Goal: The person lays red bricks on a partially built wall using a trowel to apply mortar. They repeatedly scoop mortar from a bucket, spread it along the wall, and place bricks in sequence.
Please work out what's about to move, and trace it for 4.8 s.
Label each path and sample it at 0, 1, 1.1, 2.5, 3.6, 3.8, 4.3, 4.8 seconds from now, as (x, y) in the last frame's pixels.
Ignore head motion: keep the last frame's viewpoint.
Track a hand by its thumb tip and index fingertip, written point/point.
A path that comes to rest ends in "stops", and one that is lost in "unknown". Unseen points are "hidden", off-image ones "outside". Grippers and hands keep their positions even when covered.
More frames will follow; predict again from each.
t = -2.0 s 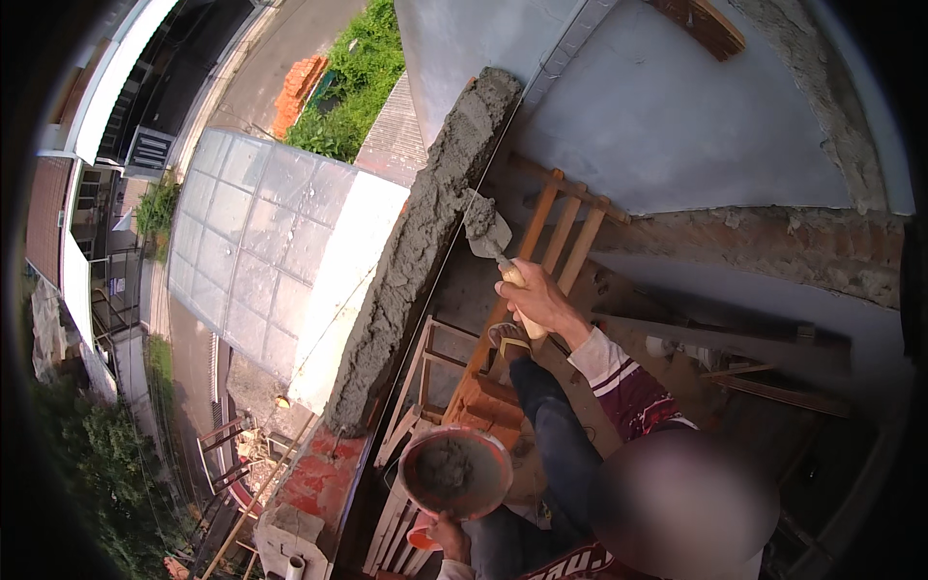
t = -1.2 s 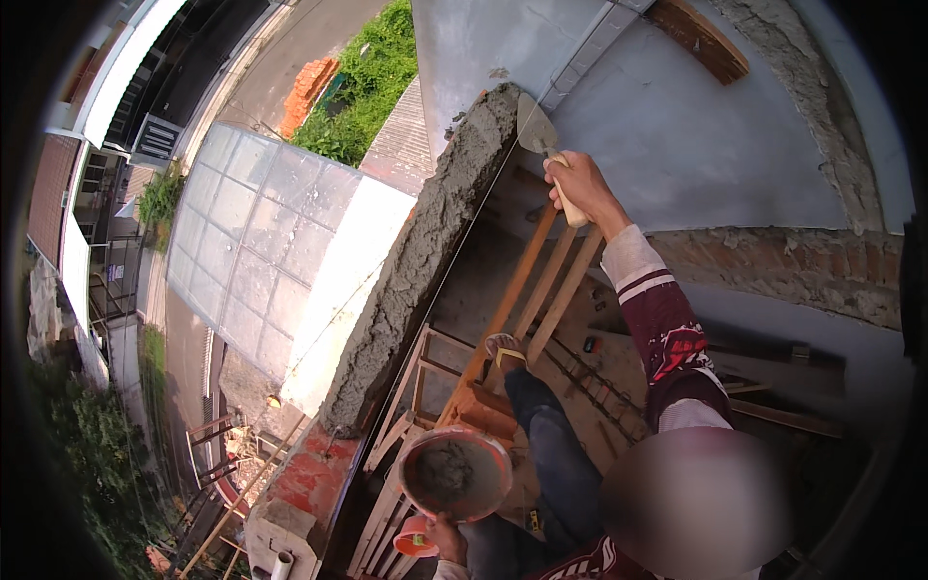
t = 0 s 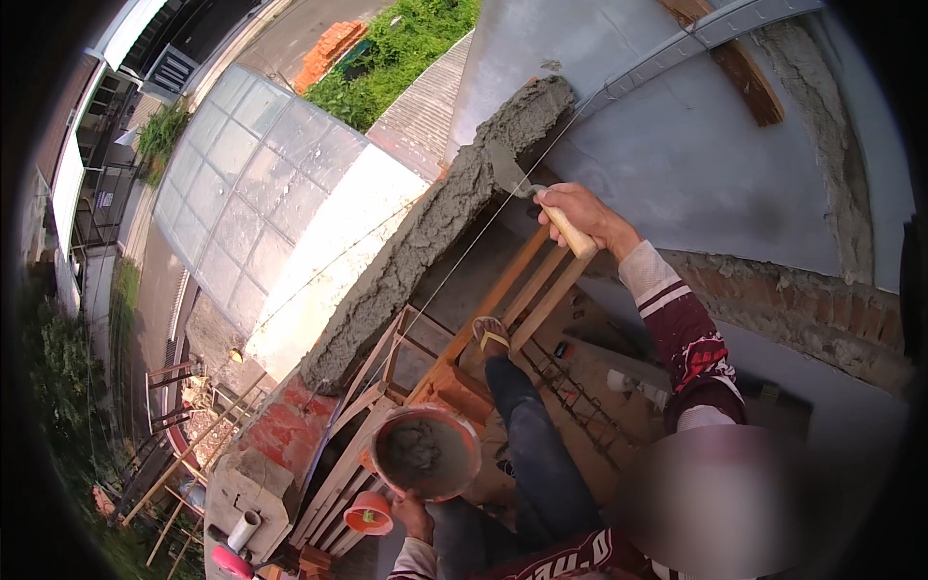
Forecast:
wooden-handled trowel: (535, 196) (508, 125) (499, 133) (542, 184) (454, 443) (443, 435) (463, 434) (470, 430)
orange mortar bucket: (426, 452) (436, 464) (437, 464) (418, 451) (414, 449) (410, 444) (416, 445) (419, 421)
left hand: (413, 489)/(410, 487) (431, 501)/(429, 503) (431, 501)/(429, 503) (410, 492)/(402, 482) (410, 479)/(385, 463) (406, 476)/(383, 456) (401, 470)/(388, 445) (395, 444)/(389, 418)
right hand: (543, 192)/(542, 205) (534, 136)/(534, 133) (528, 146)/(529, 142) (534, 194)/(543, 197) (475, 454)/(472, 444) (456, 452)/(456, 443) (476, 455)/(472, 441) (489, 452)/(478, 435)

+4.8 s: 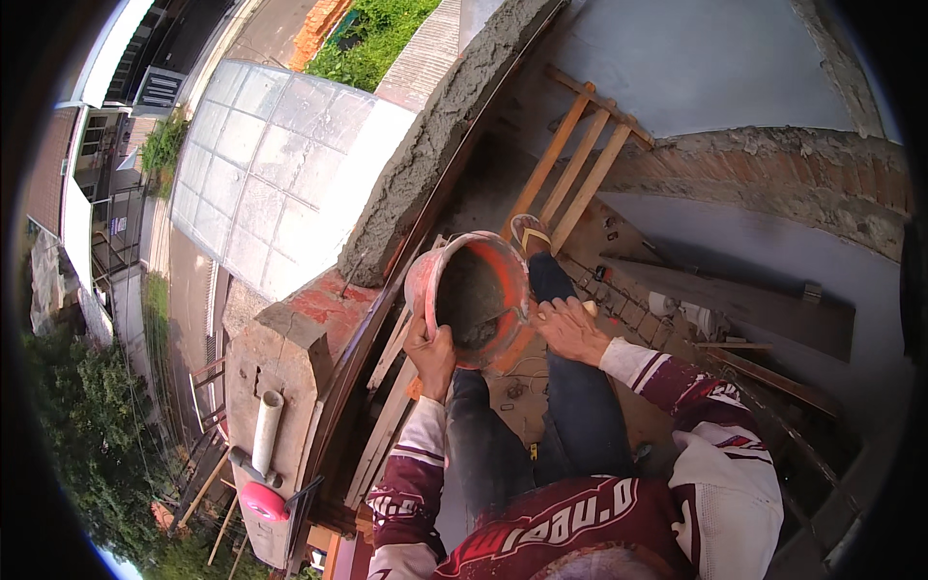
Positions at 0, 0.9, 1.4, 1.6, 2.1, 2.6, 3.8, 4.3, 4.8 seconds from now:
wooden-handled trowel: (522, 310) (537, 278) (526, 331) (548, 293) (577, 58) (568, 30) (600, 250) (586, 180) (586, 176)
orange mortar bucket: (467, 300) (480, 290) (487, 289) (489, 292) (480, 337) (497, 348) (504, 279) (585, 165) (587, 162)
left hand: (443, 330)/(435, 302) (458, 319)/(457, 315) (446, 317)/(449, 307) (451, 324)/(452, 314) (454, 374)/(450, 360) (468, 391)/(463, 389) (486, 316)/(471, 305) (562, 188)/(562, 190) (487, 261)/(486, 262)
right hand: (545, 333)/(532, 315) (556, 310)/(555, 296) (541, 342)/(545, 340) (567, 309)/(572, 316) (581, 60)/(579, 73) (579, 22)/(565, 35) (611, 261)/(612, 261) (594, 205)/(598, 196) (558, 241)/(560, 228)

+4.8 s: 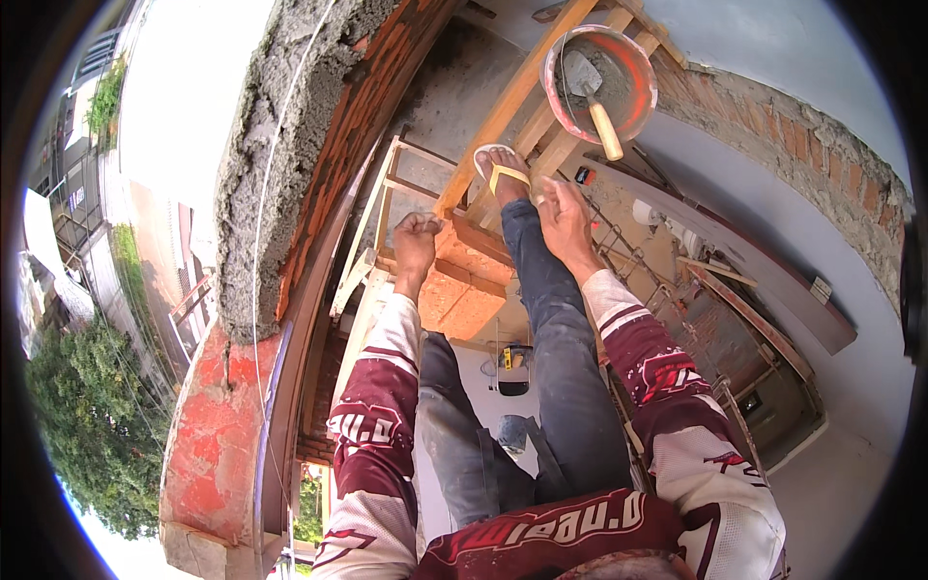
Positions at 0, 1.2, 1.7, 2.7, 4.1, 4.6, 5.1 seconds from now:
speckled red brick: (473, 249) (450, 266) (472, 323) (245, 219) (253, 275) (251, 278) (249, 290)
left hand: (440, 219)/(438, 219) (433, 364)/(439, 363) (462, 343)/(467, 324) (496, 430)/(479, 423) (493, 427)/(478, 420) (484, 435)/(471, 427) (467, 449)/(455, 440)
right hand: (543, 203)/(548, 182) (463, 302)/(420, 282) (526, 382)/(487, 290) (296, 211)/(191, 216) (299, 244)/(206, 263) (307, 226)/(201, 239) (303, 233)/(200, 247)

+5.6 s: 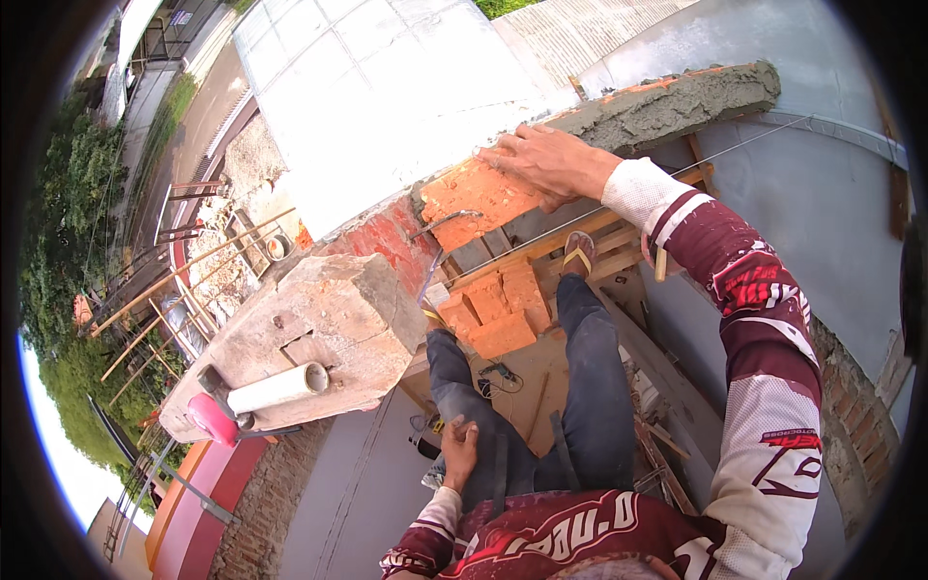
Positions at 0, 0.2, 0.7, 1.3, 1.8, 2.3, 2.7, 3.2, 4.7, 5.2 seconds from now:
plain red brick: (502, 335) (502, 335) (502, 335) (502, 339) (506, 335) (559, 290) (626, 205) (600, 132) (606, 126) (602, 123)
left hand: (474, 427)/(461, 415) (477, 424)/(464, 411) (472, 415)/(461, 402) (427, 410)/(419, 395) (402, 395)/(395, 381) (544, 329)/(532, 298) (603, 244)/(578, 221) (445, 378)/(433, 368) (429, 384)/(424, 377) (421, 380)/(421, 375)
right hand: (546, 202)/(482, 151) (545, 197)/(481, 150) (535, 195)/(475, 136) (524, 308)/(525, 310) (562, 270)/(571, 281) (565, 305)/(602, 296) (647, 236)/(637, 217) (608, 153)/(606, 146) (610, 143)/(604, 145) (606, 142)/(605, 142)

